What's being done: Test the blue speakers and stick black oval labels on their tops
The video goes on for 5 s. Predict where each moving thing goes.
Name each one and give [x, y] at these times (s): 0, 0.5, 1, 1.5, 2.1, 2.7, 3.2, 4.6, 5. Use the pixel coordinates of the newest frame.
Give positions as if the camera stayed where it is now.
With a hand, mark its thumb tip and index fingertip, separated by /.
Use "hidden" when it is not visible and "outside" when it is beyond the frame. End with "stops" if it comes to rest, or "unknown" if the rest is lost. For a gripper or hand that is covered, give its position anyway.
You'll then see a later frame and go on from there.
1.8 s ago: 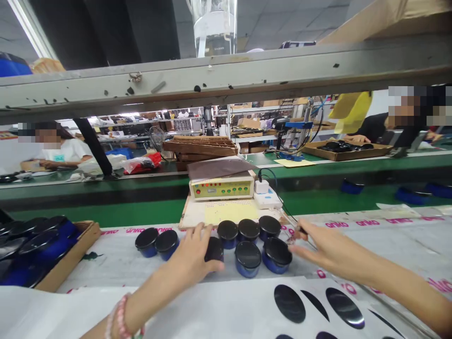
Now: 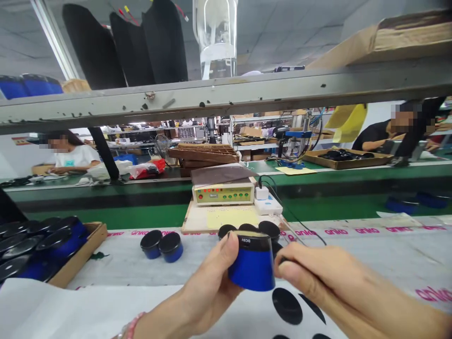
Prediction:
blue speaker with black top: [251, 261] [211, 274] [221, 263] [240, 273] [235, 280] [243, 251] [264, 231] hidden [270, 258]
black test cable with plug: [280, 261] [251, 278] [265, 268] [272, 266] [273, 279] [284, 257] [294, 240] [248, 246] [243, 228]
left hand: [231, 229]/[257, 232] [221, 260]/[219, 241] [242, 286]/[213, 237] [263, 302]/[250, 288] [257, 287]/[249, 242] [251, 257]/[266, 241] [282, 223]/[265, 204] [229, 287]/[227, 247] [234, 245]/[230, 225]
right hand: [291, 273]/[286, 277] [250, 290]/[279, 326] [264, 269]/[282, 299] [264, 278]/[265, 293] [271, 278]/[257, 237] [271, 260]/[255, 225] [297, 240]/[308, 258] [245, 257]/[249, 254] [241, 240]/[244, 234]

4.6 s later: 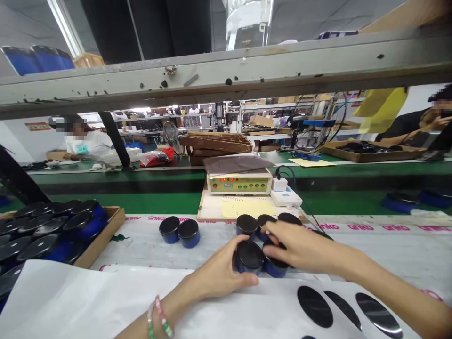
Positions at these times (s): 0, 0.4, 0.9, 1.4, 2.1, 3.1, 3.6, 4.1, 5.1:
blue speaker with black top: [249, 258] [247, 259] [247, 259] [247, 259] [247, 259] [247, 259] [250, 224] [265, 232] [265, 232]
blue speaker with black top: [246, 226] [244, 226] [235, 219] [226, 229] [163, 249] stops
blue speaker with black top: [266, 224] [264, 224] [259, 229] [250, 226] [238, 222] [188, 251] stops
blue speaker with black top: hidden [319, 255] [319, 255] [319, 255] [319, 255] [319, 255] [321, 244] stops
blue speaker with black top: hidden hidden hidden hidden hidden hidden [384, 199] [374, 199] [281, 261]
black test cable with plug: [271, 237] [263, 219] [254, 211] [233, 221] [245, 212] [387, 156] [324, 231] [387, 192] [299, 245]
left hand: [255, 276]/[249, 237] [253, 236]/[249, 216] [247, 232]/[237, 210] [237, 243]/[230, 221] [201, 247]/[196, 219] [191, 260]/[194, 235] [256, 236]/[257, 215] [273, 218]/[272, 214] [263, 227]/[268, 223]
right hand: [269, 248]/[272, 246] [262, 231]/[264, 225] [249, 225]/[245, 215] [222, 229]/[229, 226] [242, 224]/[241, 220] [343, 162]/[366, 169] [309, 237]/[316, 237] [367, 186]/[372, 184] [311, 249]/[328, 278]

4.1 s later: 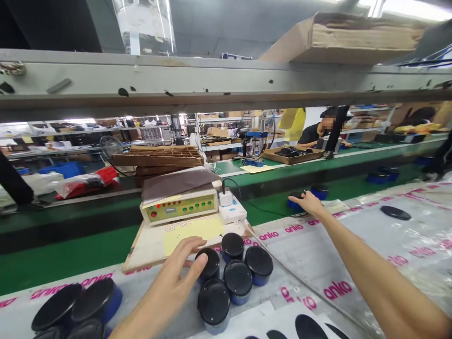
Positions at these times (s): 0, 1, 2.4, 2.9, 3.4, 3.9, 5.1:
blue speaker with black top: [297, 202] hidden hidden [168, 278] [180, 271] stops
blue speaker with black top: [319, 192] [319, 192] [319, 192] [319, 192] [295, 191] hidden hidden
black test cable with plug: [304, 193] outside outside [348, 200] [305, 187] [254, 252] outside
left hand: [202, 255]/[206, 245] outside/[150, 304] outside/[167, 333] [177, 293]/[173, 256] [181, 254]/[179, 239] [207, 317]/[221, 264] unknown
right hand: [291, 189]/[295, 187] outside outside [347, 183]/[337, 200] [292, 184]/[295, 183] [241, 263]/[264, 293] outside

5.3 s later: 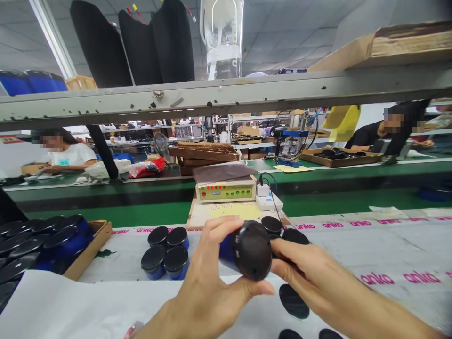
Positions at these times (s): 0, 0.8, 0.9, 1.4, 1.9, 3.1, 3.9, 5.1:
blue speaker with black top: [230, 234] [230, 234] [230, 234] [230, 234] [230, 238] [236, 248] [197, 239] [197, 239]
blue speaker with black top: [247, 250] [254, 263] [251, 254] [347, 276] [330, 263] stops
black test cable with plug: [277, 254] [287, 275] [281, 270] hidden hidden [254, 231] [210, 219] hidden
left hand: [271, 288]/[240, 228] [277, 309]/[258, 233] [257, 270]/[242, 218] [377, 311]/[344, 259] [235, 250]/[236, 221] [252, 269]/[248, 225] [179, 259]/[185, 231] [247, 238]/[256, 224]
right hand: [268, 257]/[268, 272] [277, 281]/[280, 300] [291, 281]/[300, 300] [345, 171]/[362, 188] [253, 269]/[257, 256] [237, 243]/[244, 243] [202, 227]/[210, 225] [320, 224]/[320, 219]

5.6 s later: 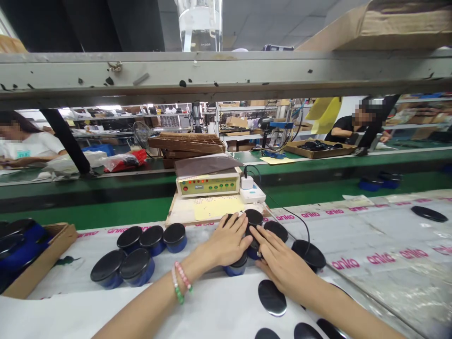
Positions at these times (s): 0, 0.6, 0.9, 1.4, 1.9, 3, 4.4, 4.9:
blue speaker with black top: [230, 221] hidden hidden hidden hidden [227, 218] [195, 252] [163, 262]
blue speaker with black top: [254, 218] [255, 221] [255, 220] [255, 220] [266, 204] [230, 226] stops
blue speaker with black top: [275, 232] [286, 218] [269, 217] [275, 231] [279, 236] stops
black test cable with plug: hidden [294, 215] [305, 211] [276, 227] [295, 198] hidden [340, 215] [308, 250]
left hand: [252, 237]/[250, 220] [254, 225]/[266, 211] [286, 245]/[277, 194] [260, 224]/[259, 214] [278, 223]/[271, 191] [262, 260]/[257, 236] [201, 268]/[197, 244] [222, 284]/[220, 241]
right hand: [261, 257]/[252, 244] [282, 224]/[279, 208] [278, 225]/[275, 198] [275, 238]/[279, 232] [273, 205]/[284, 203] unknown

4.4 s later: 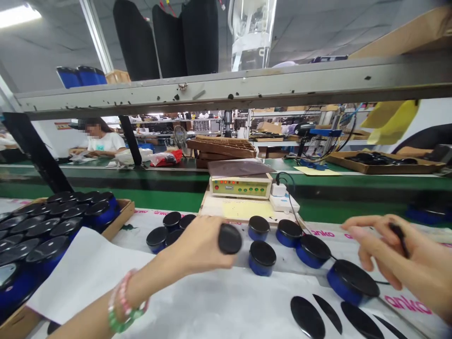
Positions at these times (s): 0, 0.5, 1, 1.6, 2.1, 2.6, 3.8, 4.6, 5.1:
blue speaker with black top: [289, 233] [289, 233] [289, 233] [289, 233] [289, 233] [289, 233] [289, 233] [289, 233] [283, 216]
blue speaker with black top: [229, 239] [198, 244] stops
blue speaker with black top: [258, 229] [258, 229] [258, 229] [260, 225] [259, 224] [259, 224] [286, 211] [223, 227] [226, 227]
blue speaker with black top: [262, 257] [262, 257] [267, 253] [264, 256] [264, 256] [264, 256] [264, 256] [264, 256] [270, 244]
blue speaker with black top: [313, 251] [313, 251] [313, 251] [313, 251] [313, 251] [322, 250] stops
blue speaker with black top: [351, 282] [342, 275] [295, 254] [293, 240] [296, 248] [299, 248] [292, 254] stops
black test cable with plug: [397, 233] [350, 270] [303, 247] [342, 248] [348, 240] [322, 247] [295, 207] [228, 215] [283, 214]
left hand: [235, 253]/[232, 232] [250, 275]/[250, 238] [271, 271]/[273, 240] [269, 232]/[261, 217] [300, 245]/[289, 236] [305, 265]/[294, 253] [299, 230]/[293, 199] [234, 169]/[235, 165] [271, 262]/[272, 235]
right hand: [349, 228]/[358, 236] [330, 272]/[352, 277] [292, 256]/[305, 254] [329, 252]/[336, 268] [343, 242]/[344, 242] [319, 254]/[325, 252] [281, 206]/[294, 211] [221, 220]/[226, 217] [276, 222]/[275, 217]

